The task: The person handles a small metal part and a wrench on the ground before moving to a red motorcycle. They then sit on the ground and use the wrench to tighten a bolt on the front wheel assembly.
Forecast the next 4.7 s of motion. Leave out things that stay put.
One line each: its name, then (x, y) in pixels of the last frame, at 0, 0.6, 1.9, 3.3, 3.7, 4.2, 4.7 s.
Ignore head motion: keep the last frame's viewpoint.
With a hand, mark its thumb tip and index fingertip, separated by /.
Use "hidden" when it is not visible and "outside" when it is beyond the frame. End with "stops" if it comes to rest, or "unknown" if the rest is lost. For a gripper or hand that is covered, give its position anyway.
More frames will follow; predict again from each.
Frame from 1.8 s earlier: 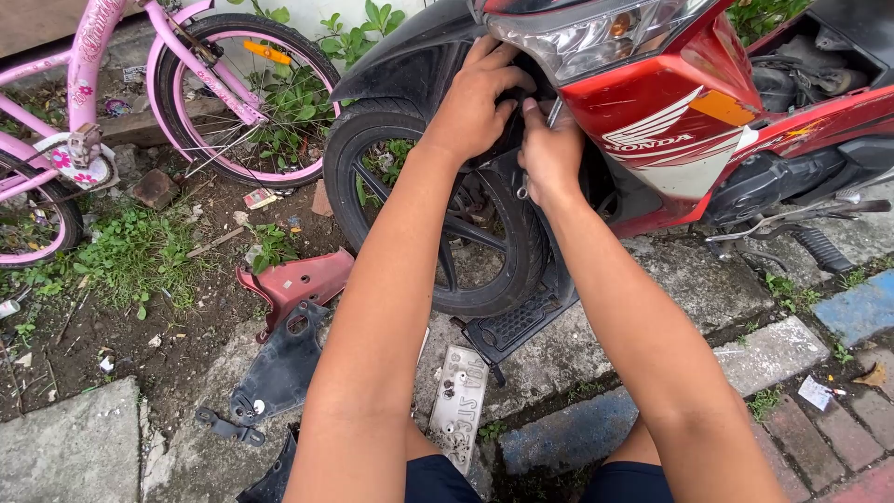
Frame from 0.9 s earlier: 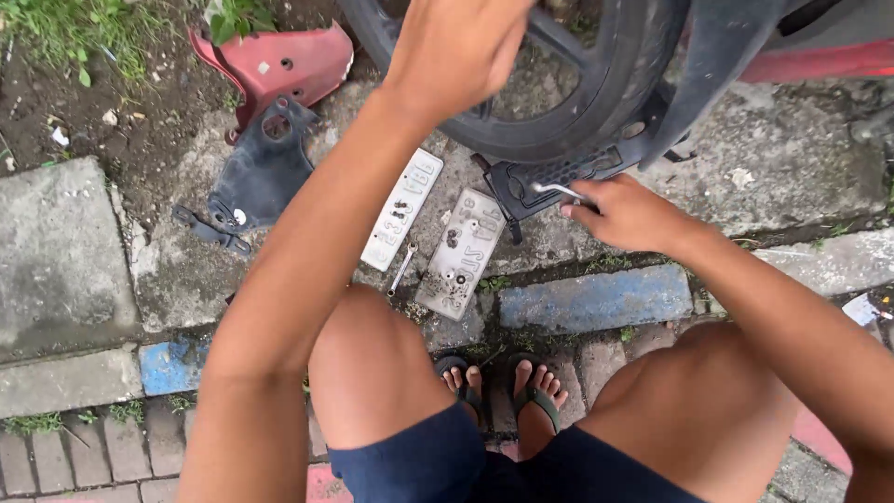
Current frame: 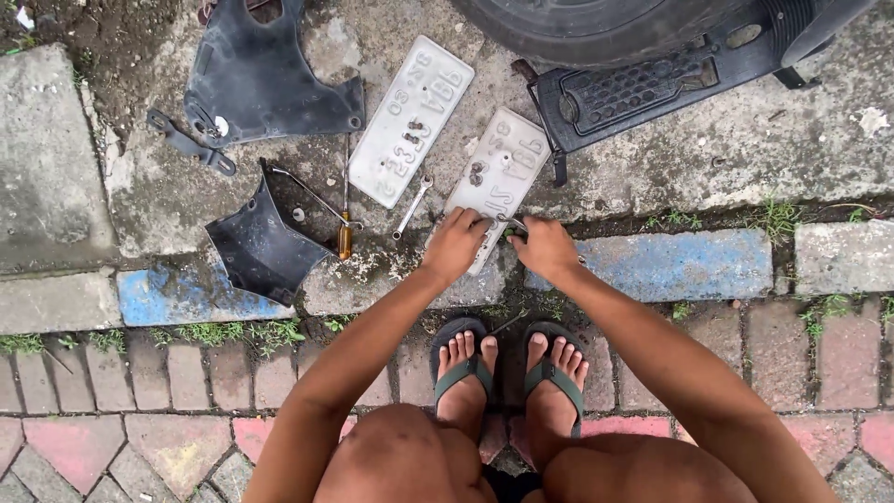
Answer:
silver ring wrench: (531, 235) (535, 233) (543, 231) (561, 47) (576, 59) (577, 48) (666, 42)
small metal bolt with clip: hidden hidden hidden (492, 57) (510, 63) (512, 60) (555, 63)
left hand: (482, 235)/(487, 226) (477, 215)/(481, 214) (449, 124)/(457, 126) (483, 54)/(485, 48) (502, 66)/(503, 53) (496, 63)/(502, 48) (526, 73)/(537, 40)
right hand: (516, 238)/(526, 235) (519, 241)/(526, 232) (528, 238)/(520, 227) (508, 66)/(514, 39) (527, 72)/(532, 49) (536, 57)/(538, 35) (584, 70)/(590, 43)

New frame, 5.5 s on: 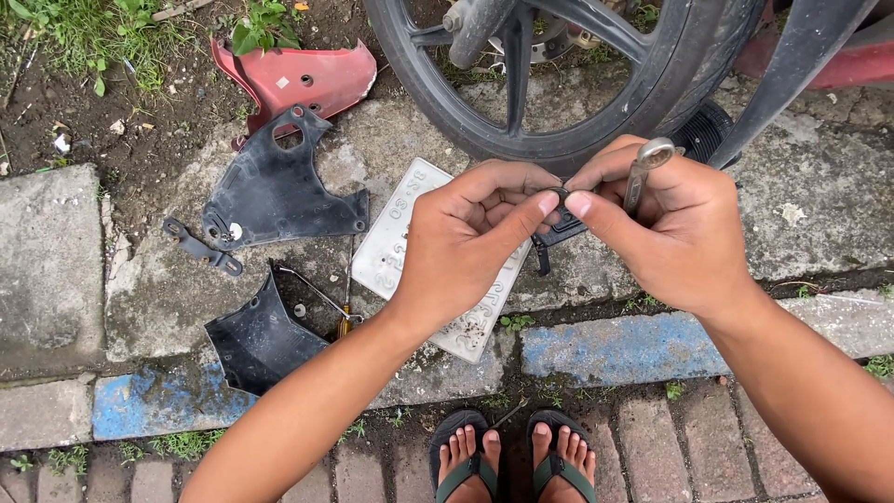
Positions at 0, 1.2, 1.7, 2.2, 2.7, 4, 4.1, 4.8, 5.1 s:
silver ring wrench: (638, 182) (685, 214) (645, 218) (637, 235) (615, 232) (615, 229) (614, 229) (638, 208) (655, 209)
small metal bolt with clip: (562, 197) (581, 204) (569, 209) (563, 209) (569, 210) (389, 217) (386, 219) (439, 202) (438, 205)
left hand: (551, 207)/(555, 185) (558, 211)/(562, 190) (556, 213)/(558, 203) (541, 204)/(554, 196) (555, 212)/(568, 200) (401, 218)/(399, 215) (396, 220)/(395, 218) (437, 199)/(444, 196) (437, 196)/(442, 198)
right hand: (575, 195)/(576, 189) (606, 210)/(597, 192) (580, 217)/(593, 209) (573, 206)/(574, 192) (582, 195)/(580, 198) (577, 226)/(563, 220) (576, 227)/(563, 221) (596, 204)/(583, 195) (615, 205)/(599, 194)

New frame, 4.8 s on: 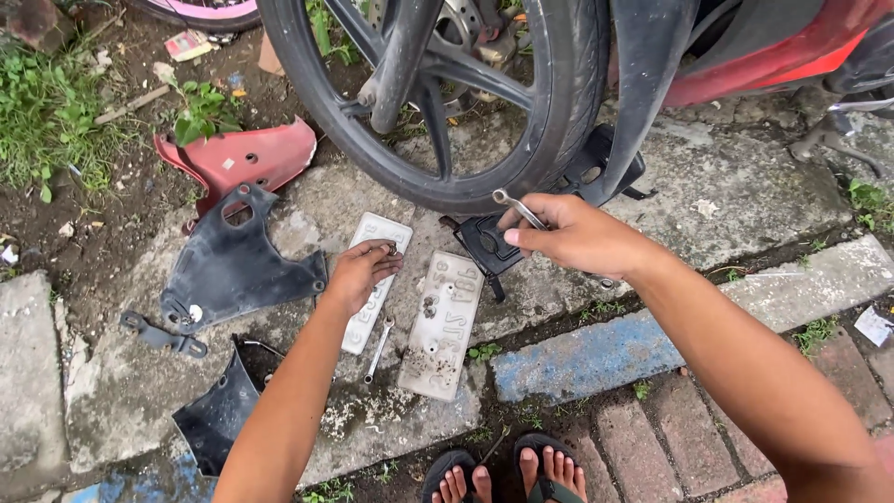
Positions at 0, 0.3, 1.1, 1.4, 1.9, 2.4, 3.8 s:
silver ring wrench: (545, 231) (557, 229) (568, 224) (561, 222) (567, 217) (578, 223) (479, 275)
small metal bolt with clip: (390, 250) (391, 253) (352, 262) (315, 254) hidden hidden hidden
left hand: (387, 248)/(394, 244) (388, 244)/(393, 245) (351, 258)/(354, 255) (321, 258)/(323, 253) (333, 228)/(327, 230) (357, 237)/(347, 244) (432, 193)/(478, 207)
right hand: (509, 233)/(499, 226) (524, 231)/(511, 223) (540, 225)/(526, 220) (540, 224)/(523, 219) (548, 218)/(532, 212) (560, 222)/(543, 214) (487, 261)/(475, 249)

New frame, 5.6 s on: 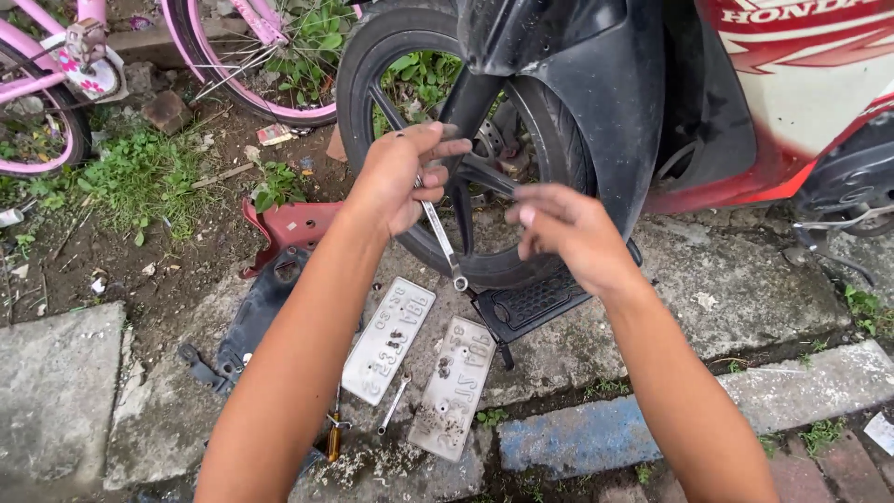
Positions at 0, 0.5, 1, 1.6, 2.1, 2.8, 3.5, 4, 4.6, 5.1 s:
silver ring wrench: (440, 233) (317, 84) outside hidden hidden hidden hidden outside outside outside
left hand: (434, 129)/(453, 133) (302, 28)/(342, 31) outside unknown
right hand: (524, 214)/(516, 192) outside outside unknown

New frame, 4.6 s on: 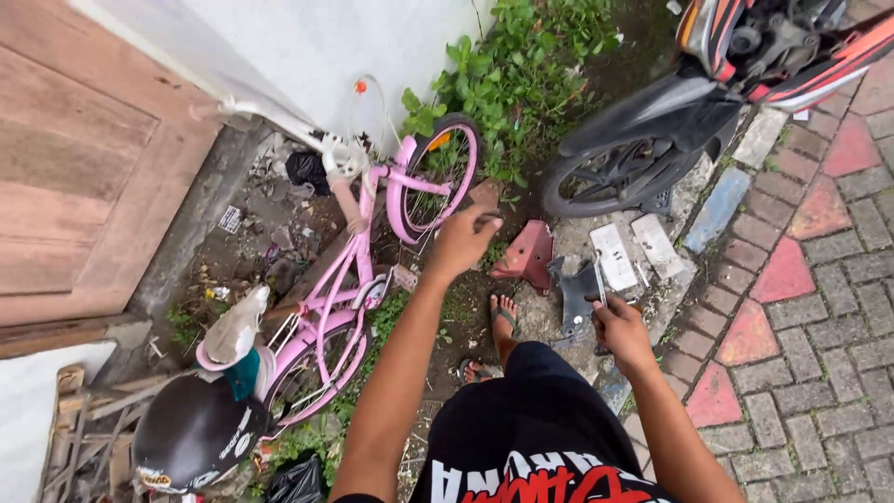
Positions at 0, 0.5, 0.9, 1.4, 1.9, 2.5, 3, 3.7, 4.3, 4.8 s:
silver ring wrench: (601, 284) (610, 176) (607, 189) outside outside (743, 71) (782, 26) (666, 7) (598, 53) (595, 132)
left hand: (498, 225)/(495, 213) (386, 170)/(390, 165) (381, 163)/(385, 160) outside outside outside outside outside/(681, 4) outside/(656, 11) (612, 97)/(631, 109)
right hand: (598, 306)/(591, 301) (601, 191)/(596, 190) (599, 201)/(593, 203) outside outside (739, 62)/(716, 73) (782, 9)/(770, 21) outside/(671, 5) (616, 30)/(599, 46) (601, 110)/(610, 131)

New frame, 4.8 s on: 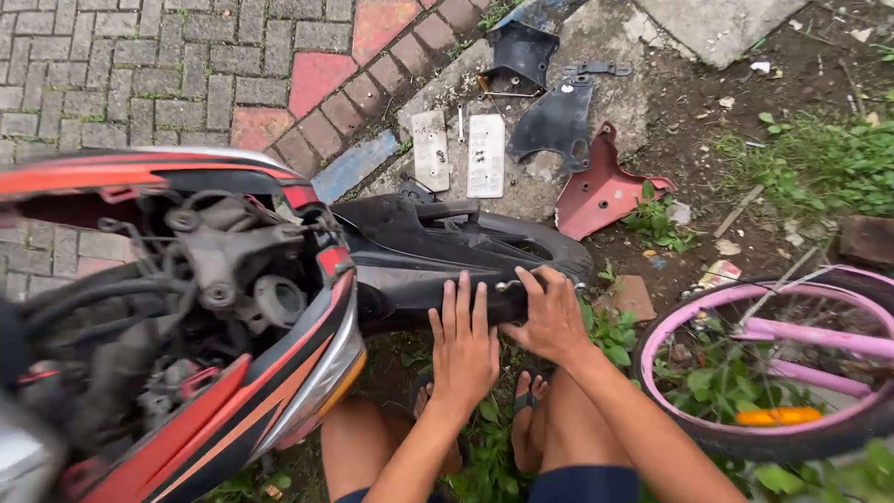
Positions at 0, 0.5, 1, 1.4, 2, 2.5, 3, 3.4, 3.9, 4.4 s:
silver ring wrench: (538, 285) (536, 307) (537, 238) (554, 203) hidden hidden hidden hidden hidden hidden
motorcycle front wheel assembly with black fender: (468, 265) (449, 254) (472, 224) (469, 213) hidden hidden (438, 180) (432, 180) hidden hidden
left hand: (491, 331)/(482, 287) (489, 358)/(502, 338) (460, 367)/(461, 355) (418, 340)/(409, 320) (400, 331)/(345, 311) (395, 328)/(336, 316) (366, 298)/(327, 290) (345, 297)/(314, 278) (353, 299)/(334, 285) (358, 299)/(350, 295)
right hand: (499, 323)/(520, 270) (499, 313)/(517, 289) (506, 252)/(517, 229) (498, 232)/(537, 178) unknown

